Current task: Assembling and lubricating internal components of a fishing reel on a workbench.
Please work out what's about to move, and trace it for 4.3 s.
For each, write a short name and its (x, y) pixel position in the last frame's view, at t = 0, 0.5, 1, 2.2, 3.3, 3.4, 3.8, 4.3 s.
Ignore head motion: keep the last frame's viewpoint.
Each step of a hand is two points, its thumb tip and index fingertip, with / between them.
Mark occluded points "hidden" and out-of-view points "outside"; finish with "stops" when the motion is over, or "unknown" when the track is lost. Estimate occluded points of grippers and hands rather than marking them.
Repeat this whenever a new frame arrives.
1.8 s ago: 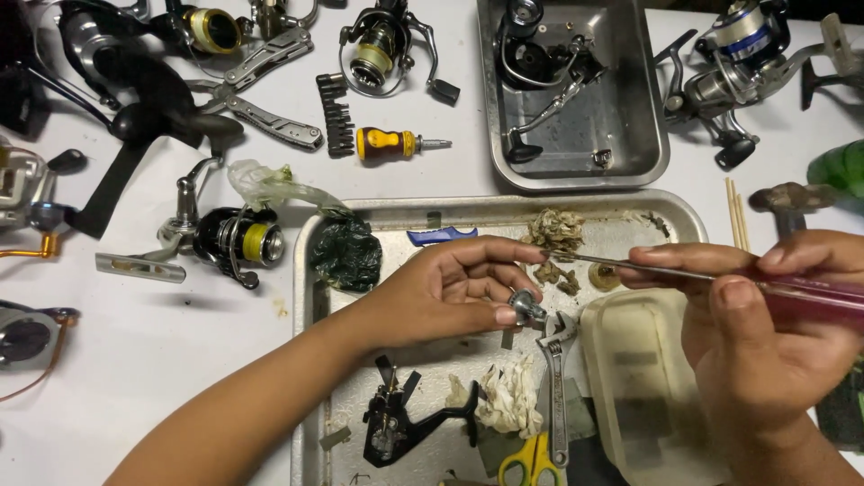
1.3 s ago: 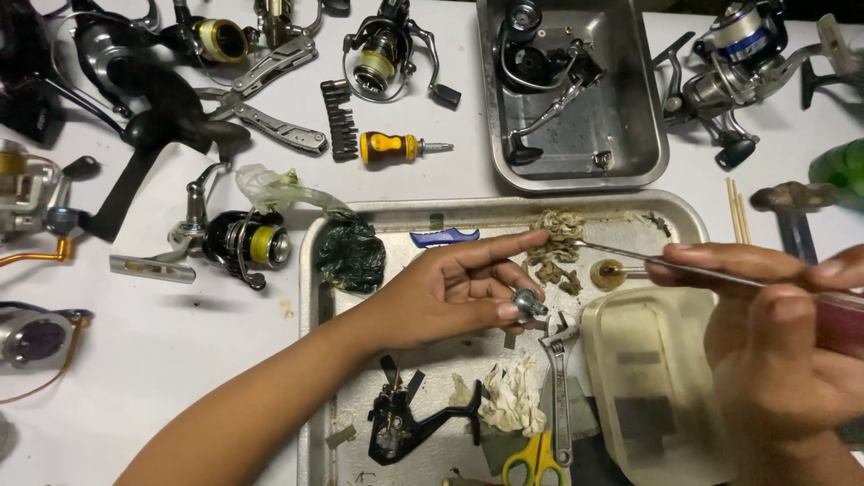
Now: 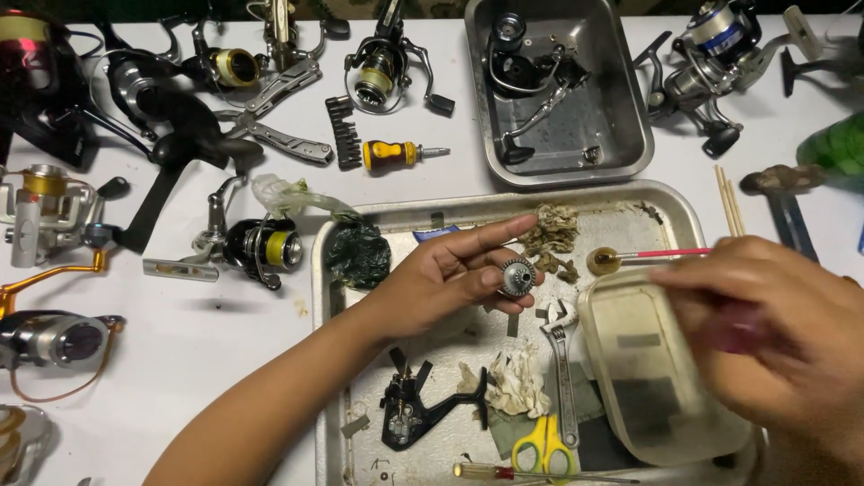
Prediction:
silver metal drive gear: (517, 278) (542, 310) (628, 314) (572, 347) (515, 368) (475, 358) (447, 367) hidden
screwdriver with dark red handle: (729, 324) (596, 333) (703, 302) (626, 334) (588, 328) (555, 344) (531, 350) (511, 360)
left hand: (500, 280)/(528, 220) (522, 306)/(548, 240) (500, 368)/(560, 351) (562, 370)/(564, 354) (514, 394)/(511, 350) (478, 383)/(473, 339) (452, 388)/(443, 351) (542, 405)/(536, 375)
right hand: (670, 290)/(655, 283) (581, 323)/(561, 299) (656, 306)/(642, 293) (592, 350)/(589, 329) (563, 372)/(556, 325) (558, 378)/(540, 333) (550, 415)/(515, 401) (546, 391)/(531, 364)

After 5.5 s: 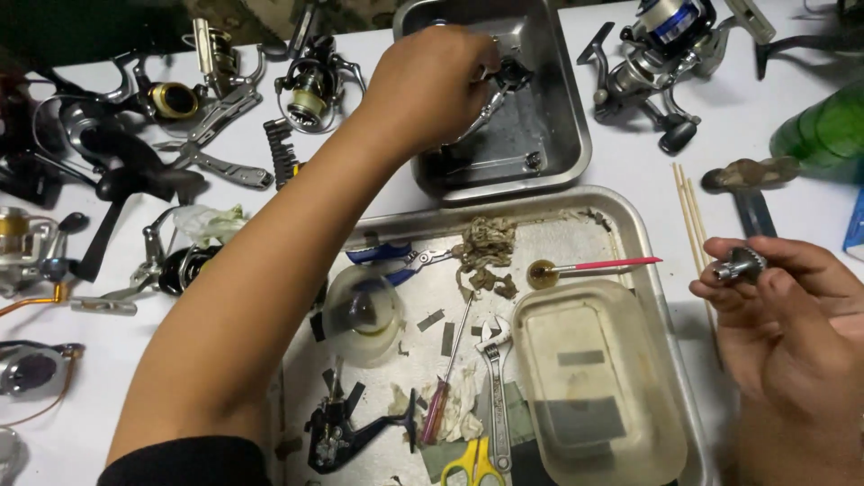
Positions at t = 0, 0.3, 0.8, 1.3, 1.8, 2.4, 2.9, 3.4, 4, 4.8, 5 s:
silver metal drive gear: (737, 267) (742, 271) (778, 286) (756, 271) (715, 256) (493, 343) (459, 354) (458, 362) (464, 351) (528, 366) (527, 368)
black reel side cover: (512, 72) (520, 59) (535, 39) (550, 18) (388, 268) (394, 355) (399, 365) (398, 367) (391, 373) (415, 369) (415, 370)
left hand: (477, 84)/(487, 73) (525, 70)/(521, 45) (528, 90)/(518, 68) (549, 56)/(560, 16) (362, 302)/(389, 236) (360, 384)/(391, 321) (362, 392)/(399, 332) (361, 393)/(400, 335) (355, 403)/(392, 345) (408, 403)/(423, 358) (411, 410)/(425, 365)
right hand: (766, 274)/(757, 246) (769, 282)/(760, 252) (806, 300)/(794, 268) (785, 281)/(773, 253) (736, 266)/(730, 235) (503, 367)/(492, 326) (465, 382)/(459, 343) (455, 386)/(444, 347) (479, 362)/(466, 336) (542, 373)/(526, 348) (540, 376)/(524, 352)

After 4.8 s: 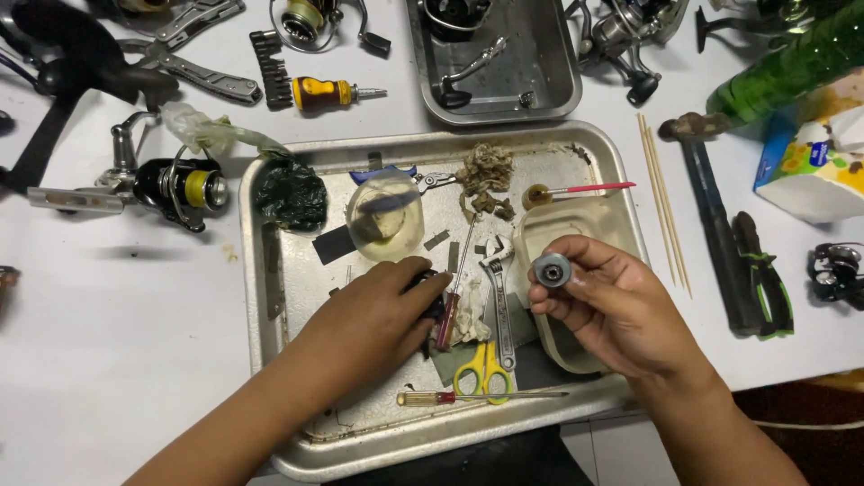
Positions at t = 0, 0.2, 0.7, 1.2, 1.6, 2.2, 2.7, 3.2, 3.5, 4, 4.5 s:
silver metal drive gear: (552, 270) (553, 270) (531, 275) (534, 236) (493, 156) (508, 173) (490, 168) (491, 160) (492, 163) (489, 163) (490, 148)
small pink-handled brush: (586, 189) (586, 189) (586, 189) (586, 189) (576, 194) (580, 202) (603, 185) (634, 198) (600, 188) (591, 186) (621, 133)
left hand: (431, 318)/(446, 275) (432, 326)/(445, 283) (471, 313)/(475, 278) (534, 262)/(546, 212) (489, 181)/(502, 145) (499, 191)/(515, 165) (488, 186)/(498, 160) (491, 179)/(498, 151) (490, 185)/(495, 152) (488, 186)/(492, 154) (491, 169)/(498, 139)
right hand: (567, 274)/(549, 255) (567, 275)/(550, 257) (543, 277)/(522, 263) (564, 226)/(542, 194) (593, 180)/(581, 167) (593, 207)/(586, 182) (619, 189)/(611, 170) (610, 189)/(615, 169) (582, 190)/(585, 170) (577, 183)/(579, 174) (615, 127)/(608, 115)

